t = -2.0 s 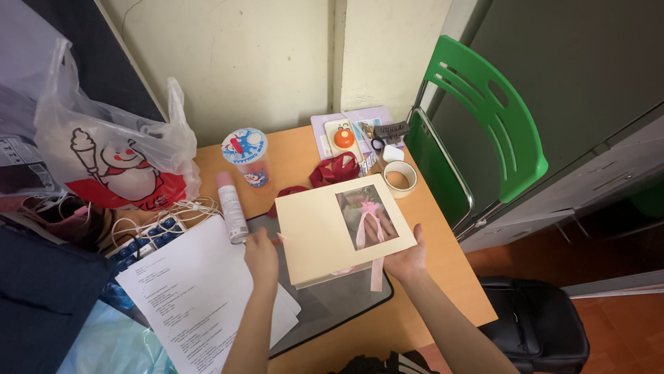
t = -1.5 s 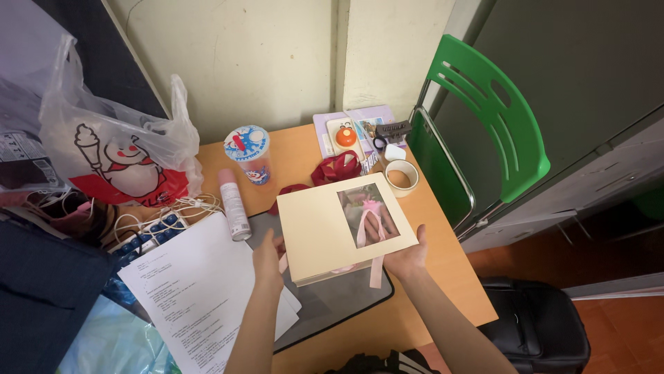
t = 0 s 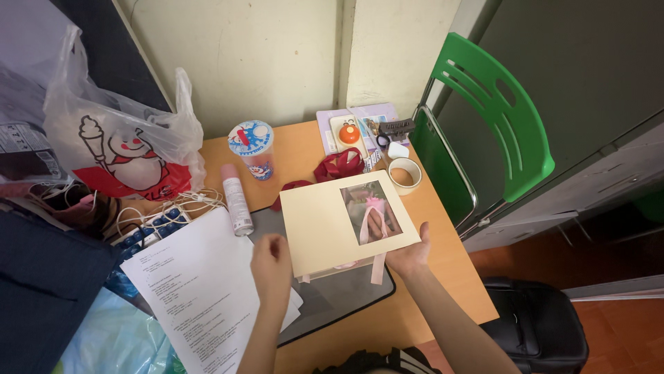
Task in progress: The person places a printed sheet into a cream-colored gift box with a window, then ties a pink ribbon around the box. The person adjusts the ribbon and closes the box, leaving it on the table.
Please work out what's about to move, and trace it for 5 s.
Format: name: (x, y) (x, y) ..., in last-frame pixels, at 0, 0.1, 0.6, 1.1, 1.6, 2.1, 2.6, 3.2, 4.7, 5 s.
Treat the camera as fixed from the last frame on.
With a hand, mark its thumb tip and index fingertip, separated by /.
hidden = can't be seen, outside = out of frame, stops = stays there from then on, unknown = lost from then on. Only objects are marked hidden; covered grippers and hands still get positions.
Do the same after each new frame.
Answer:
pink ribbon: (379, 235) (378, 234) (378, 229) (380, 227) (385, 238) (399, 251) (392, 243) (386, 240) (387, 232) (387, 232)
left hand: (283, 239)/(282, 240) (304, 254)/(302, 256) (385, 295)/(384, 260) (383, 276)/(378, 247) (396, 268)/(381, 237) (394, 268)/(382, 242) (406, 273)/(383, 241) (373, 265)/(371, 258) (385, 286)/(369, 257) (361, 293)/(353, 275)
right hand: (429, 223)/(385, 205) (431, 224)/(385, 205) (434, 222)/(387, 204) (433, 227)/(387, 209) (418, 223)/(394, 224) (399, 246)/(392, 243) (396, 235)/(385, 233) (399, 259)/(386, 245) (397, 286)/(379, 254) (394, 274)/(377, 245)

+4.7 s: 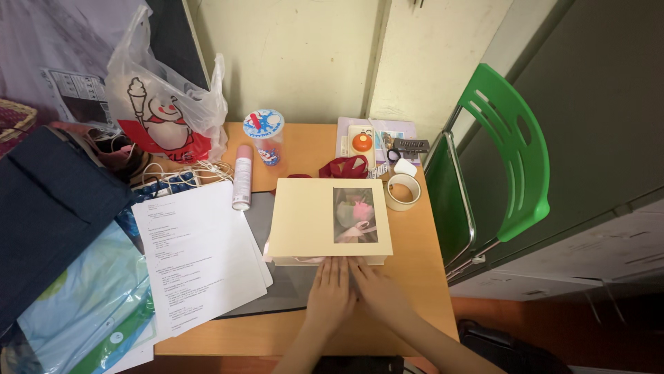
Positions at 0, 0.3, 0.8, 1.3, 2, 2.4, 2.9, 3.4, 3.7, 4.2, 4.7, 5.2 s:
left hand: (349, 289)/(341, 257) (324, 287)/(319, 268) (266, 253)/(266, 241) (269, 234)/(271, 243) (272, 239)/(269, 243) (275, 236)/(273, 244) (267, 237)/(276, 240) (277, 242)/(280, 244) (271, 241)/(281, 240) (276, 240)/(278, 242) (282, 250)/(269, 225) (284, 253)/(267, 231)
right hand: (362, 293)/(351, 257) (364, 282)/(354, 249) (359, 291)/(351, 254) (358, 274)/(358, 250) (354, 291)/(348, 275) (333, 285)/(330, 266) (318, 301)/(299, 264) (310, 286)/(311, 261) (310, 295)/(308, 262) (312, 282)/(310, 255) (328, 272)/(314, 251) (331, 257)/(339, 227)

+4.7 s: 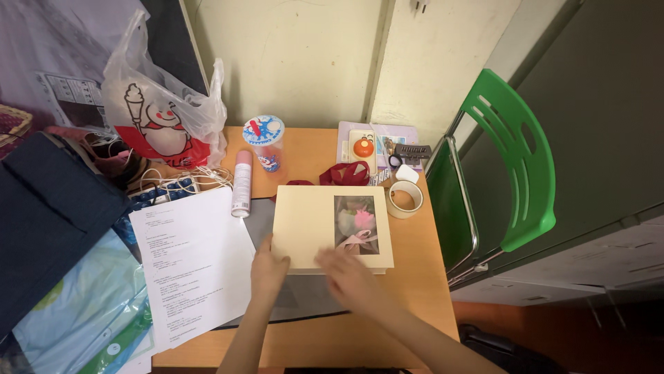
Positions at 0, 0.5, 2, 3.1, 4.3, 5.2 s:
printed white paper sheets: (194, 262) (194, 262) (194, 262) (194, 262) (194, 257) (144, 233)
left hand: (285, 257)/(271, 232) (287, 260)/(270, 238) (197, 284)/(160, 270) (189, 286)/(153, 269) (159, 295)/(140, 267) (108, 284)/(106, 269)
right hand: (333, 280)/(319, 259) (335, 264)/(343, 234) (343, 262)/(349, 233) (240, 270)/(227, 242) (244, 284)/(228, 253) (220, 255)/(228, 231)

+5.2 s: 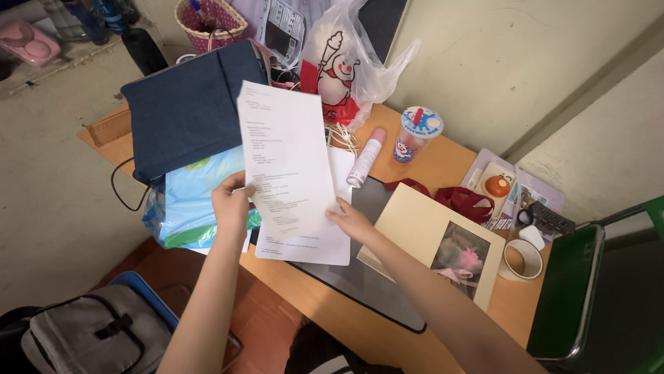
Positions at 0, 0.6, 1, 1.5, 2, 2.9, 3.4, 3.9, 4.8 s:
printed white paper sheets: (287, 161) (323, 158) (386, 199) (422, 253) (439, 256) stops
left hand: (251, 187)/(255, 174) (287, 184)/(286, 179) (329, 209)/(309, 186) (357, 217)/(333, 193) (410, 240)/(402, 205) (424, 261)/(410, 219) (423, 261)/(410, 217) (424, 263)/(411, 219) (423, 266)/(408, 210)
right hand: (324, 211)/(336, 194) (391, 200)/(390, 191) (461, 221)/(458, 213) (502, 248)/(499, 233) (516, 248)/(514, 236) (508, 243)/(520, 228) (492, 249)/(526, 233) (491, 251)/(534, 233) (481, 266)/(517, 258)

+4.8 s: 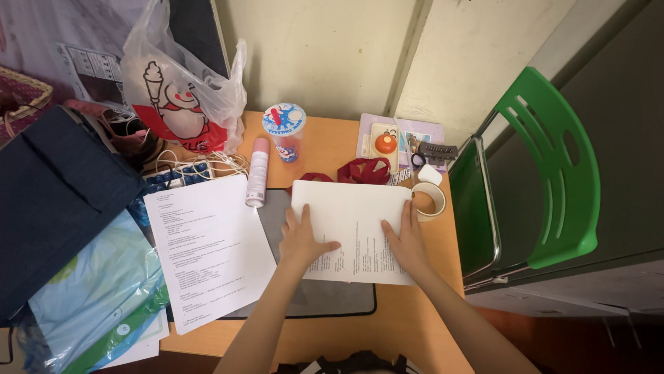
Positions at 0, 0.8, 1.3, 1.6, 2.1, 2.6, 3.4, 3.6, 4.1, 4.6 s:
printed white paper sheets: (353, 231) (349, 230) (344, 231) (345, 232) (345, 232) (349, 234) (345, 234) (341, 234) (326, 241) (321, 235)
left hand: (338, 249)/(305, 205) (315, 231)/(288, 206) (309, 222)/(291, 208) (310, 223)/(295, 208) (309, 223)/(296, 210) (312, 229)/(285, 218) (309, 290)/(277, 249) (316, 298)/(320, 258) (313, 293)/(309, 268) (316, 297)/(330, 258)
right hand: (385, 222)/(412, 201) (391, 228)/(402, 208) (387, 230)/(401, 215) (387, 231)/(392, 226) (386, 230)/(393, 221) (392, 230)/(393, 222) (395, 192)/(396, 180) (369, 172)/(363, 164) (323, 172)/(321, 166) (325, 170)/(321, 163)

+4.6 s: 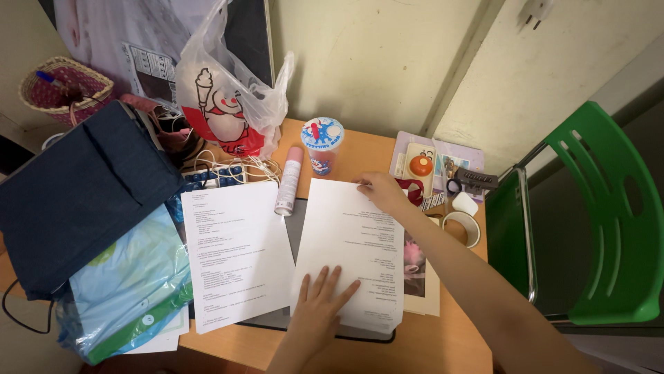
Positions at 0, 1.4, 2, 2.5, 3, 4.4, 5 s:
cream gift box with window: (407, 262) (407, 262) (407, 262) (389, 263) (390, 268) (411, 309) (413, 314)
printed white paper sheets: (349, 255) (342, 228) (343, 252) (342, 253) (341, 257) (353, 280) (351, 279)
pink ribbon: hidden (405, 271) (405, 271) (404, 274) (403, 279) (433, 309) (431, 306)
left hand: (337, 319)/(357, 281) (344, 249)/(307, 236) (343, 244)/(315, 231) (334, 243)/(314, 231) (334, 251)/(321, 239) (338, 283)/(321, 240) (335, 280)/(319, 240)
right hand: (359, 188)/(356, 181) (389, 205)/(388, 195) (432, 257)/(454, 242) (422, 269)/(425, 264) (427, 285)/(418, 275) (474, 313)/(459, 264) (471, 311)/(457, 259)

